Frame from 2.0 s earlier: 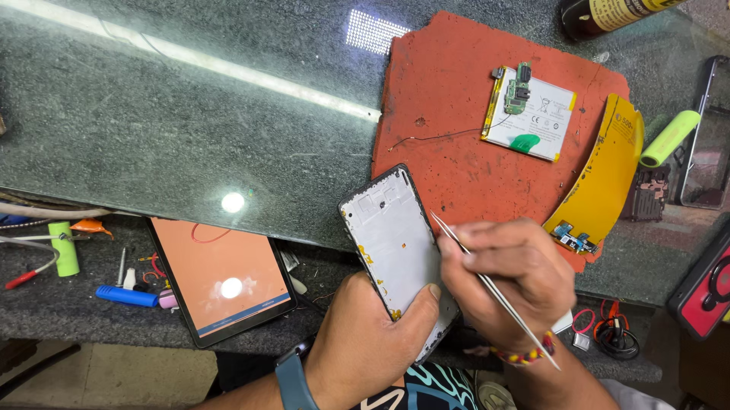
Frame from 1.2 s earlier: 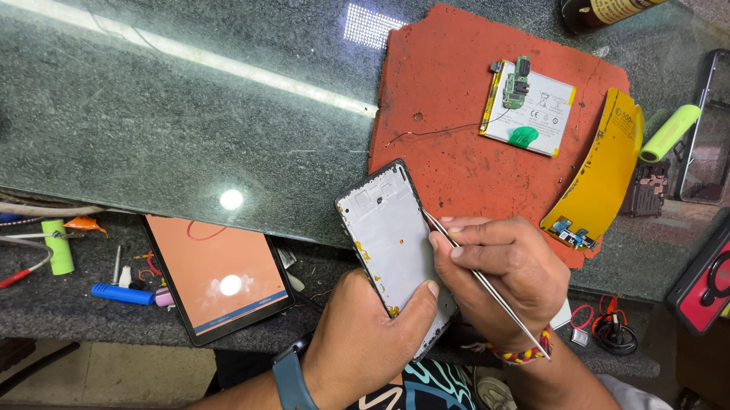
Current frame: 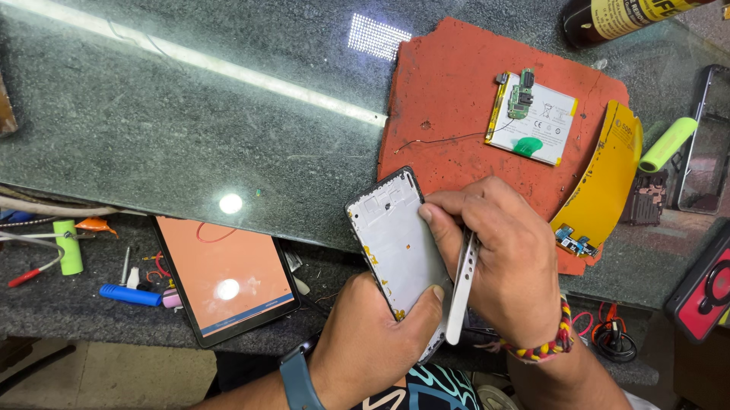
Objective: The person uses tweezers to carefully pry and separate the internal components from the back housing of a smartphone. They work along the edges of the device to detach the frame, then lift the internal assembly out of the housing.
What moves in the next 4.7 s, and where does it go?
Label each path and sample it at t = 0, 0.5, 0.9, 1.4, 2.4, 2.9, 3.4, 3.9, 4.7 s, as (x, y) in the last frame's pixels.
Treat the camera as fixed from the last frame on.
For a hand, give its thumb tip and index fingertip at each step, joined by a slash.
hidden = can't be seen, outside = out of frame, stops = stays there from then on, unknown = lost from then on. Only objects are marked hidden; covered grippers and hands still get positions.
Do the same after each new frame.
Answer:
smartphone frame with silver plate: (405, 264) (409, 280) stops
metal tweezers: (463, 282) (509, 306) (455, 294) (563, 305) (482, 293) (486, 286) (485, 292) (484, 290) (478, 288)
left hand: (437, 294)/(439, 304) (438, 310)/(438, 313) stops
right hand: (427, 212)/(434, 201) (460, 233)/(475, 224) (432, 227)/(443, 224) (506, 252)/(513, 258) (432, 245)/(457, 253) (435, 241)/(458, 249) (432, 241)/(454, 251) (429, 240)/(454, 248) (427, 236)/(449, 245)

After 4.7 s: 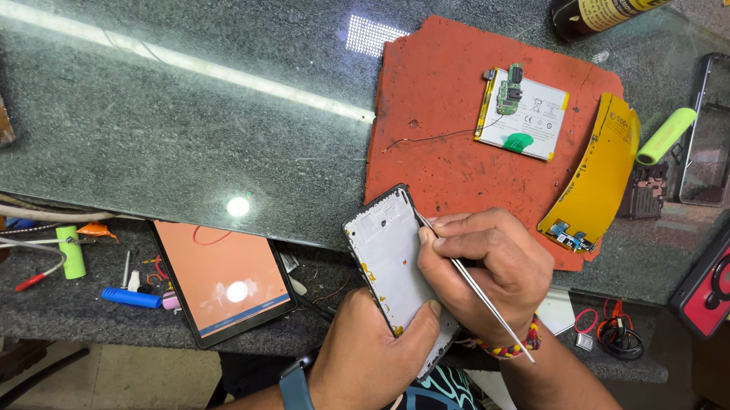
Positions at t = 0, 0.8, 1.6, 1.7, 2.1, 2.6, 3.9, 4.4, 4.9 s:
smartphone frame with silver plate: (403, 280) (401, 279) (399, 277) (400, 276) (400, 276) (400, 276) (402, 290) (405, 295) (406, 297)
metal tweezers: (473, 286) (471, 271) (473, 271) (481, 279) (466, 269) (464, 267) (608, 329) (503, 284) (478, 285)
left hand: (434, 309)/(436, 304) (434, 306)/(436, 308) (430, 305)/(432, 308) (429, 306)/(431, 301) (430, 304)/(432, 310) (430, 305)/(431, 313) (428, 320)/(435, 315) (431, 325)/(433, 312) (433, 328)/(433, 316)
right hand: (422, 234)/(443, 243) (419, 227)/(438, 229) (419, 224)/(439, 232) (422, 232)/(444, 238) (416, 223)/(434, 229) (414, 222)/(432, 227) (545, 212)/(526, 235) (438, 246)/(463, 252) (425, 235)/(447, 245)

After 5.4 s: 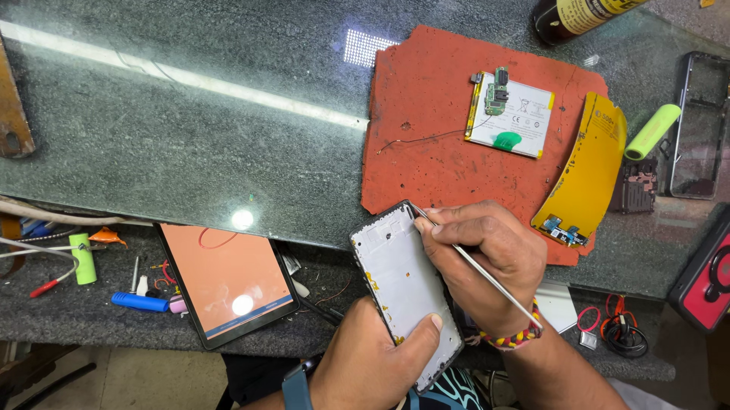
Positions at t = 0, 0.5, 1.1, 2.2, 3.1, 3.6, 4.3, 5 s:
smartphone frame with silver plate: (407, 295) (406, 296) (405, 298) (400, 296) (397, 294) (398, 294) (414, 308) (409, 312)
metal tweezers: (477, 266) (484, 274) (482, 268) (482, 269) (488, 252) (490, 286) (593, 294) (520, 271)
left hand: (434, 321)/(441, 315) (431, 323)/(439, 312) (430, 327)/(440, 310) (422, 325)/(433, 306) (421, 323)/(429, 304) (421, 321)/(429, 309) (433, 340)/(442, 325) (426, 348)/(437, 321)
right hand: (422, 228)/(442, 233) (429, 226)/(452, 238) (426, 227)/(445, 233) (425, 226)/(451, 237) (424, 228)/(444, 230) (445, 243)/(461, 244) (536, 256)/(537, 262) (454, 242)/(483, 252)

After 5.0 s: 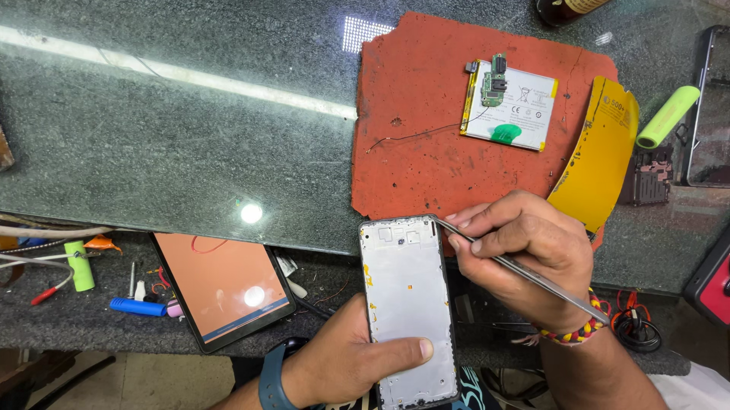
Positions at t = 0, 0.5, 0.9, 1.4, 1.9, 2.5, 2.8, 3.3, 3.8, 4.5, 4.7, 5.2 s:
metal tweezers: (522, 270) (519, 263) (525, 255) (519, 248) (521, 261) (511, 270) (505, 264) (505, 271) (497, 266) (477, 275) (481, 273) (484, 273)
right hand: (453, 240)/(484, 250) (448, 241)/(472, 244) (458, 233)/(486, 244) (451, 237)/(472, 238) (454, 233)/(481, 244) (443, 242)/(467, 246) (439, 246)/(461, 247) (437, 243)/(465, 247) (431, 243)/(458, 245) (421, 259)/(438, 255) (420, 253)/(440, 252) (422, 250)/(443, 250)

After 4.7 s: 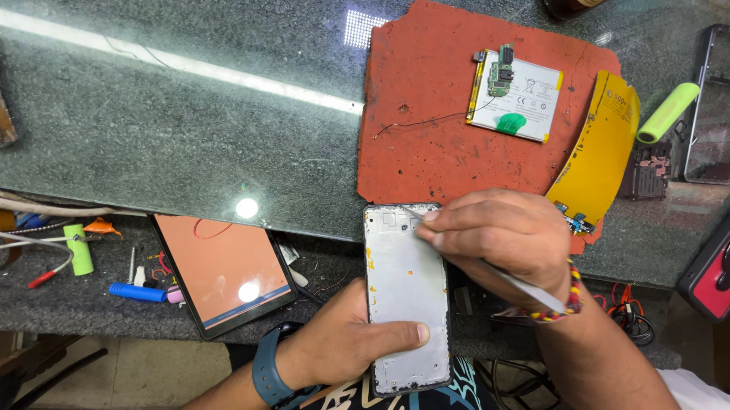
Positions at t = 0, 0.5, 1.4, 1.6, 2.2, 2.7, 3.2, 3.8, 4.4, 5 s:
metal tweezers: (484, 262) (486, 262) (473, 251) (463, 248) (474, 226) (475, 221) (462, 229) (456, 234) (454, 243) (509, 276)
right hand: (423, 242)/(443, 241) (424, 240)/(446, 239) (413, 236)/(435, 235) (405, 236)/(429, 236) (407, 221)/(427, 222) (406, 218)/(427, 217) (394, 229)/(414, 226) (396, 230)/(411, 230) (389, 230)/(410, 232) (442, 227)/(474, 237)

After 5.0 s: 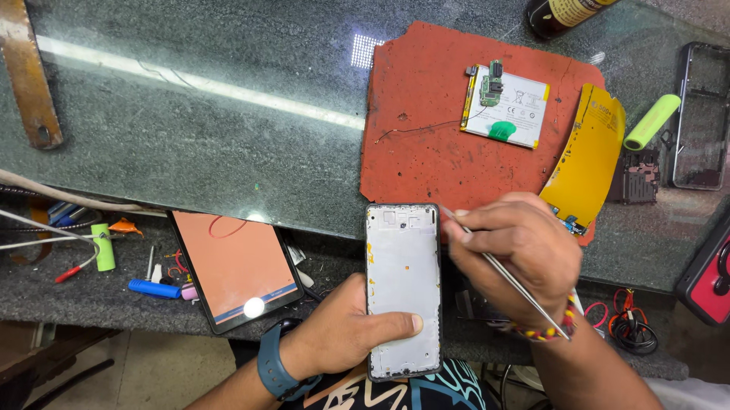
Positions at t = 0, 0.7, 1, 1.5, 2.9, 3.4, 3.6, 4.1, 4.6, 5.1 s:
metal tweezers: (504, 273) (506, 348) (569, 343) (528, 258) (451, 257) (435, 274) (436, 267) (442, 272) (439, 269) (439, 265)
right hand: (441, 228)/(470, 236) (473, 281)/(487, 277) (518, 286)/(534, 287) (476, 241)/(492, 233) (410, 249)/(427, 248) (396, 259)/(409, 255) (398, 251)/(414, 246) (401, 257)/(419, 257) (399, 246)/(416, 246) (400, 252)/(416, 250)

